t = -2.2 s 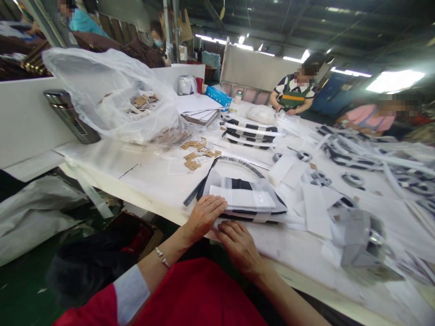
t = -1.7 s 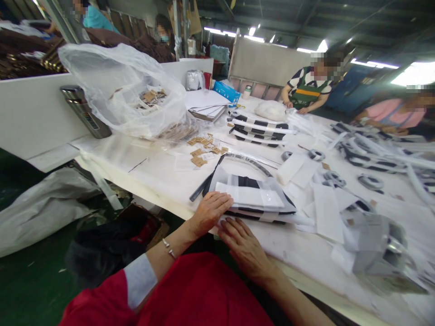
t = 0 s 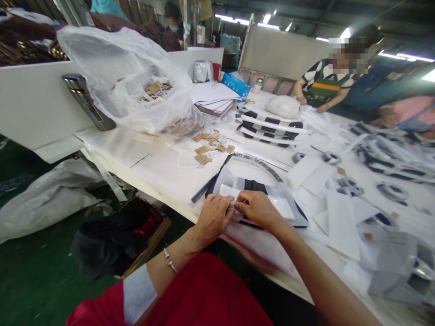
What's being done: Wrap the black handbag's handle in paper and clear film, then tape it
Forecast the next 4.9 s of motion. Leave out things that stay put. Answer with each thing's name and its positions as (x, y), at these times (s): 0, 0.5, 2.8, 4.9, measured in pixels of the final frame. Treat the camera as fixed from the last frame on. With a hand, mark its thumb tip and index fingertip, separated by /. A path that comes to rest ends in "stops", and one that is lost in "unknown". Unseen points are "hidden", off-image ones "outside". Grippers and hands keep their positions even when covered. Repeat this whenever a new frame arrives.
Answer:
left hand: (234, 209)/(235, 201) (233, 213)/(241, 209) (231, 222)/(238, 208) (229, 218)/(241, 208)
right hand: (237, 204)/(240, 210) (236, 206)/(237, 207) outside/(426, 286) outside

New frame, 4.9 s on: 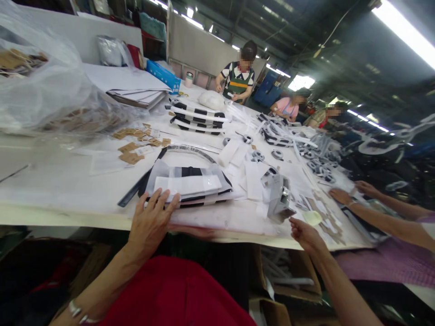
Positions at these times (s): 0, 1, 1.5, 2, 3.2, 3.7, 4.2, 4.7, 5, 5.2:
left hand: (168, 209)/(178, 196) (170, 208)/(179, 197) (162, 198)/(168, 180) (162, 198)/(162, 177) (157, 203)/(167, 187) (164, 200)/(168, 189) (169, 209)/(171, 196) (172, 208)/(175, 185) (189, 207)/(188, 186) (187, 208)/(188, 187)
right hand: (290, 219)/(294, 222) (260, 221)/(268, 233) (180, 213)/(190, 213) (173, 200)/(174, 194) unknown

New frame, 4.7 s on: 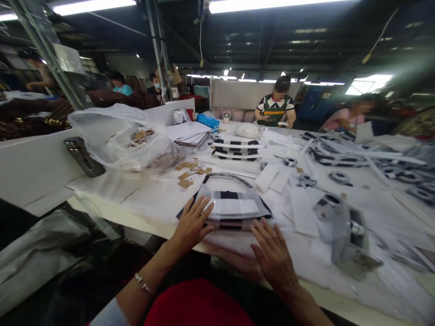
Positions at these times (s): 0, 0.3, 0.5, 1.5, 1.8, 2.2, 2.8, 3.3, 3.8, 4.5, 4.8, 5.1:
black handbag wrapped in paper and film: (230, 205) (227, 205) (230, 207) (228, 205) (228, 205) (227, 205) (227, 211) (228, 209) (229, 209) (227, 195) (226, 205) (228, 204)
left hand: (213, 226)/(215, 205) (228, 229)/(226, 207) (226, 229)/(226, 208) (193, 221)/(190, 211) (191, 221)/(189, 214) (212, 197)/(211, 184) (215, 207)/(209, 193) (206, 195)/(203, 186) (207, 175)/(207, 182) (204, 194)/(208, 183) (218, 181)/(222, 169) (230, 184)/(232, 177)
right hand: (254, 244)/(250, 227) (245, 223)/(245, 207) (247, 225)/(246, 210) (270, 211)/(267, 205) (272, 208)/(268, 205) (245, 190)/(246, 181) (244, 208)/(245, 195) (254, 198)/(256, 192) (259, 203)/(260, 203) (253, 182)/(259, 174) (243, 172)/(249, 160) (236, 181)/(241, 167)

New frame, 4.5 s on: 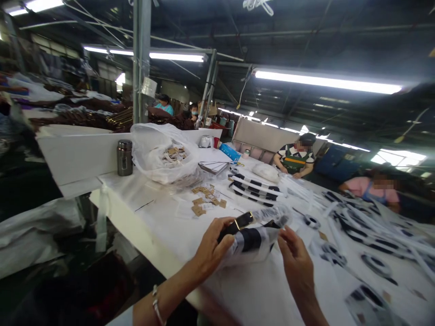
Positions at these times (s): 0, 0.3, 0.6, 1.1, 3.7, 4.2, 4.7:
black handbag wrapped in paper and film: (250, 243) (253, 257) (258, 259) (261, 261) (256, 241) (253, 243) (250, 253)
left hand: (233, 236)/(236, 224) (253, 227)/(254, 213) (264, 235)/(264, 227) (277, 246)/(272, 240) (247, 246)/(250, 245) (246, 259)/(243, 262) (241, 279)/(240, 273)
right hand: (280, 237)/(285, 229) (276, 225)/(281, 212) (272, 234)/(275, 219) (287, 248)/(276, 238) unknown

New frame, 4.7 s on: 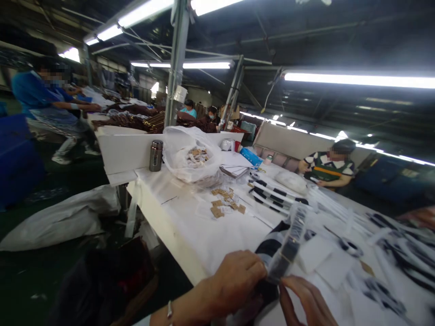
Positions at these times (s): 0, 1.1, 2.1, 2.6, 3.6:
black handbag wrapped in paper and film: (273, 263) (273, 269) (274, 249) (261, 240) (266, 262)
left hand: (262, 289)/(260, 281) (255, 278)/(262, 281) (248, 266)/(238, 243) (235, 255)/(227, 241) (231, 256)/(228, 248)
right hand: (285, 287)/(280, 281) (283, 291)/(281, 291) (244, 318)/(248, 270) (277, 316)/(271, 297) outside/(318, 319)

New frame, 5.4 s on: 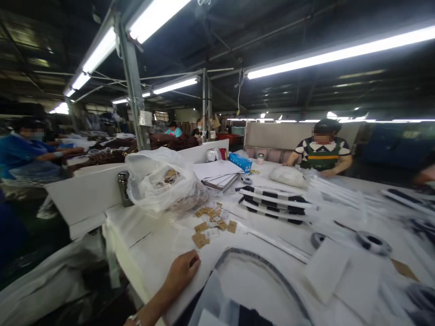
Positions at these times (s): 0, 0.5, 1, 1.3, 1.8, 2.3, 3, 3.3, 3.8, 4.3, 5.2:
coiled black strap in film: hidden hidden hidden (237, 272) (234, 274) (244, 280) (243, 279) (244, 270) (237, 272) (239, 270) (242, 269)
left hand: (198, 261)/(198, 265) (198, 263)/(199, 265) (198, 262)/(201, 264) (200, 261)/(201, 263) (200, 261)/(202, 262) (200, 260)/(202, 263) (199, 260)/(202, 263) (200, 260)/(202, 263) (198, 259)/(200, 263) (232, 262)/(240, 259) (234, 258)/(238, 255)

